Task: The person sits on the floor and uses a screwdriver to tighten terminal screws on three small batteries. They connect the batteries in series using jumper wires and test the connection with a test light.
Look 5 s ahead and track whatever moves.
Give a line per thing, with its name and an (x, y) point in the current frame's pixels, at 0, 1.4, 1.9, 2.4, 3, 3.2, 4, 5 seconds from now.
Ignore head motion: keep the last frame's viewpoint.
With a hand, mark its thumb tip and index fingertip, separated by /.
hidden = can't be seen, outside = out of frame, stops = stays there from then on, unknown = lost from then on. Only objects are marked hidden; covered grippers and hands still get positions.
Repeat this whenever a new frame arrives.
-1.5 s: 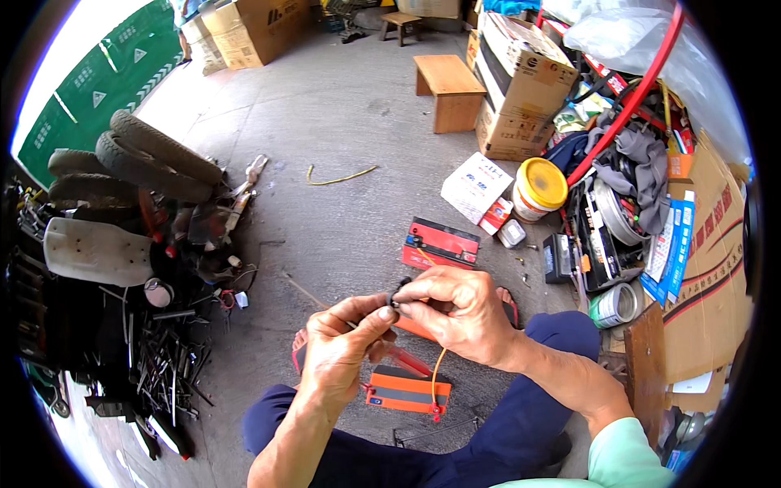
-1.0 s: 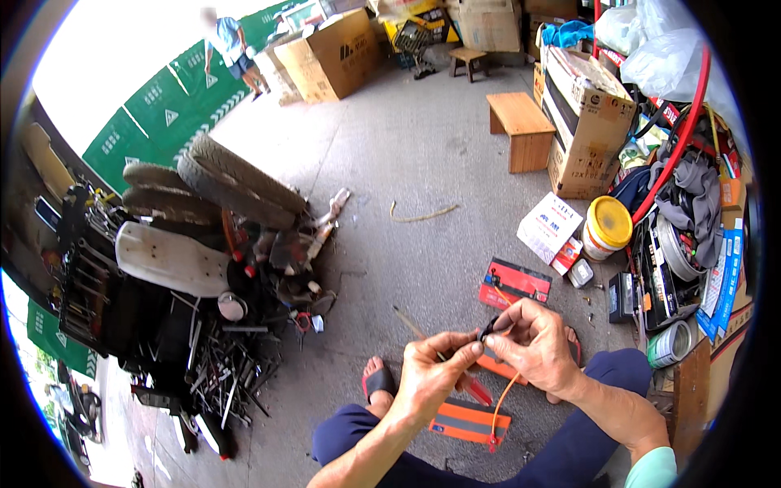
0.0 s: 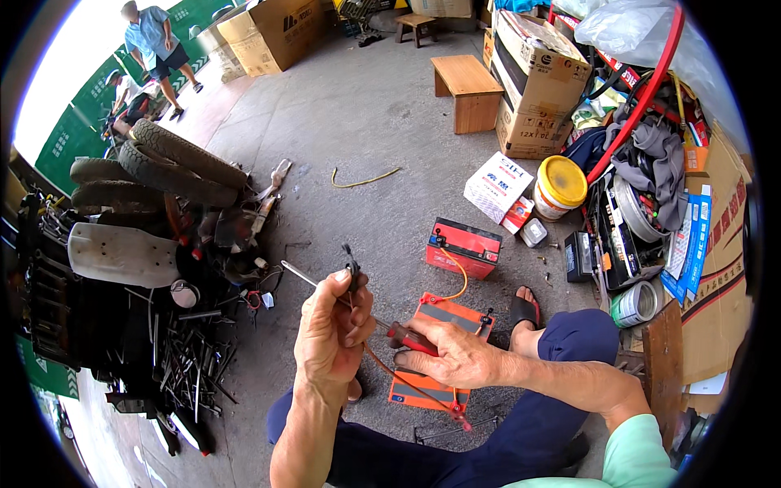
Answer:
red-handled screwdriver: (366, 315) (407, 299) (419, 321) (429, 406) (422, 411) hidden hidden hidden
orange jumper wire with red and black end caps: (381, 364) (317, 354) (340, 314) (347, 431) (345, 424) (343, 424) (337, 414) (330, 400)
left hand: (339, 277)/(358, 282) (303, 288)/(304, 283) (344, 316)/(342, 313) (405, 409)/(406, 406) (401, 403)/(402, 403) (401, 404)/(401, 405) (396, 404)/(390, 403) (387, 387)/(385, 387)
right hand: (397, 360)/(405, 342) (459, 317)/(452, 293) (459, 332)/(460, 315) (447, 415)/(449, 407) (445, 425)/(436, 412) (441, 430)/(435, 417) (422, 404)/(418, 395) (399, 391)/(399, 384)

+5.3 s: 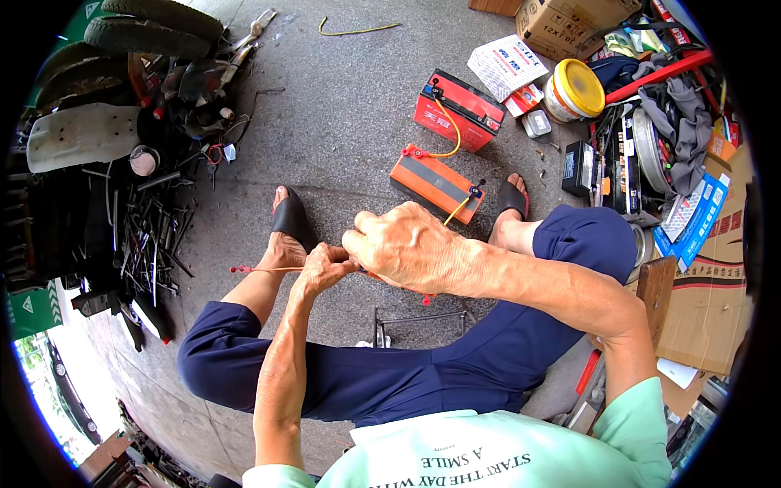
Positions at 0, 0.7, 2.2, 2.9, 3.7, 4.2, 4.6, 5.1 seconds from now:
orange jumper wire with red and black end caps: (287, 268) (286, 270) (309, 241) (337, 211) (354, 208) (359, 207) (360, 207) (355, 215)
left hand: (356, 262)/(353, 258) (355, 272)/(349, 268) (355, 268)/(337, 252) (358, 268)/(359, 247) (356, 252)/(359, 238) (360, 240)/(361, 229) (361, 237)/(366, 227) (334, 201)/(327, 196)
right hand: (364, 256)/(366, 245) (374, 296)/(370, 284) (362, 291)/(358, 281) (354, 310)/(351, 296) (364, 299)/(360, 287) (357, 333)/(351, 320) (357, 303)/(358, 286) (348, 318)/(348, 306)

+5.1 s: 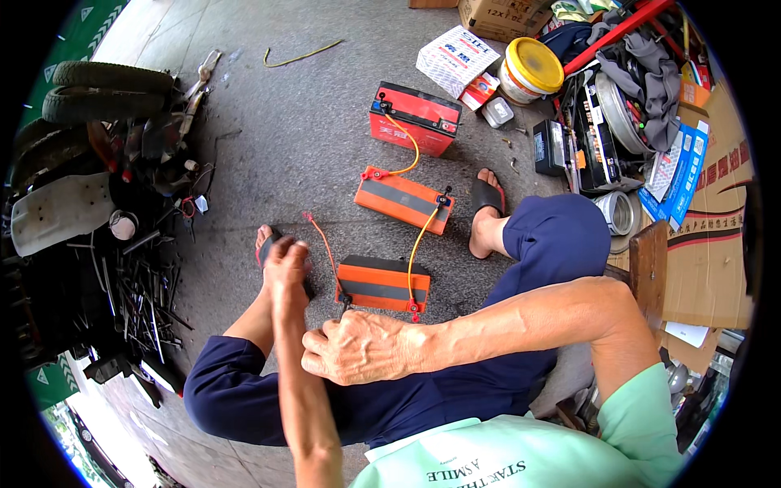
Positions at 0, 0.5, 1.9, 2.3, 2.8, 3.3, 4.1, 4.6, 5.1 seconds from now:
red-handled screwdriver: (343, 321) (336, 328) (336, 323) (334, 330) (336, 322) (335, 328) (338, 326) (333, 333) (337, 333)
left hand: (301, 242)/(295, 238) (231, 250)/(221, 219) (250, 288)/(242, 254) (250, 291)/(243, 258) (255, 290)/(249, 255) (263, 290)/(254, 254) (266, 289)/(257, 253) (266, 288)/(253, 276) (316, 241)/(316, 247)
right hand: (333, 357)/(330, 346) (333, 366)/(327, 356) (334, 359)/(334, 347) (338, 359)/(333, 350) (335, 356)/(332, 347) (337, 359)/(331, 350) (339, 360)/(334, 350) (350, 353)/(348, 348) (353, 339)/(348, 329)

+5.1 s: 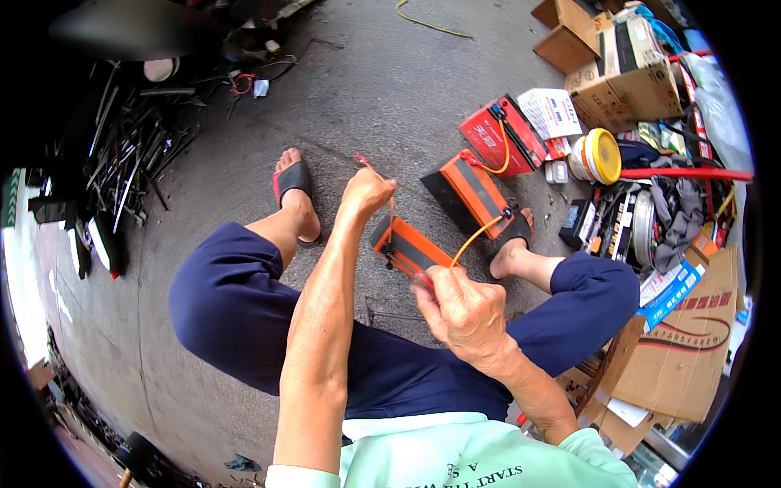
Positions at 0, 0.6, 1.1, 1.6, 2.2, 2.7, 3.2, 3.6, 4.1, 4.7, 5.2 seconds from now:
red-handled screwdriver: (412, 277) (414, 268) hidden hidden hidden (409, 272) hidden hidden hidden (484, 288) (486, 328)
orange jumper wire with red and black end caps: (392, 199) (414, 181) (413, 194) stops
left hand: (392, 182)/(382, 188) (422, 193)/(413, 191) (445, 30)/(418, 33) (659, 390)/(662, 285) (626, 341)/(634, 282) (418, 184)/(426, 128) (405, 186)/(399, 160) (398, 194)/(392, 170) (401, 192)/(392, 168) (405, 198)/(396, 171) (387, 207)/(390, 170)
right hand: (423, 291)/(434, 277) (416, 280)/(431, 269) (405, 279)/(418, 261) (390, 293)/(402, 263) (419, 285)/(414, 262) (418, 302)/(424, 294) (403, 304)/(403, 303) (417, 300)/(420, 304) (400, 304)/(398, 311) (505, 319)/(515, 306) (497, 348)/(504, 332)

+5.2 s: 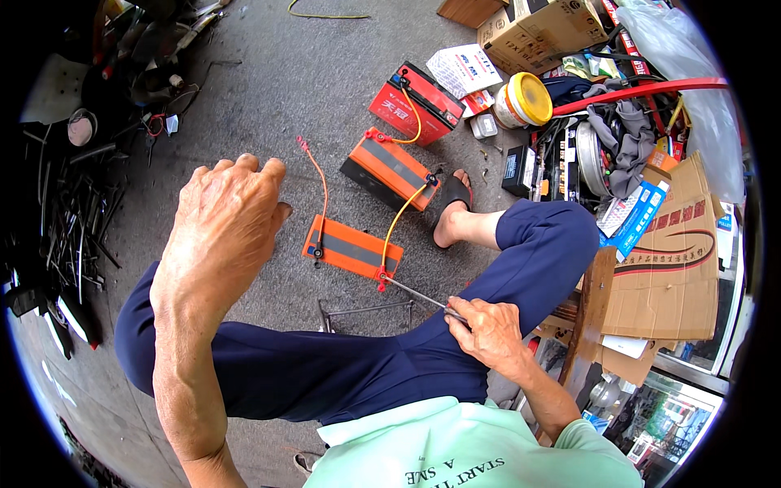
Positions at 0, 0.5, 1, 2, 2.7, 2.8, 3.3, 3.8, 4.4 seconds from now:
red-handled screwdriver: (434, 303) (436, 301) (416, 298) (419, 297) (403, 289) (399, 293) (408, 298) stops
left hand: (274, 215)/(269, 177) (279, 214)/(271, 178) (277, 217)/(275, 179) (283, 220)/(275, 194) (281, 213)/(273, 189) (283, 214)/(273, 192) (287, 217)/(277, 199) stops
right hand: (452, 321)/(456, 302) (453, 316)/(455, 301) (437, 315)/(439, 301) (428, 311)/(436, 292) (423, 308)/(416, 291) (414, 306)/(414, 288) (429, 318)/(425, 305) (424, 309)/(425, 289) (425, 316)/(423, 290)

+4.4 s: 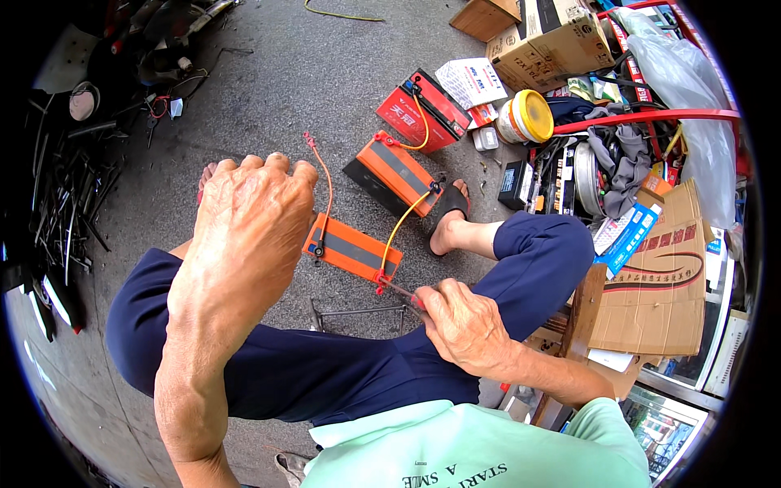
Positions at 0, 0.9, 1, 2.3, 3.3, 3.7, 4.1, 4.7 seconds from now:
left hand: (297, 214)/(290, 191) (299, 216)/(291, 195) (300, 216)/(292, 195) (395, 237)/(385, 237) (402, 238)/(388, 237) (402, 238)/(386, 235) (401, 240)/(385, 235) (387, 245)/(375, 240)
right hand: (426, 320)/(426, 294) (420, 316)/(423, 293) (423, 312)/(427, 291) (404, 318)/(407, 303) (392, 301)/(396, 286) (393, 301)/(387, 283) (395, 298)/(398, 283) (391, 295)/(387, 273)

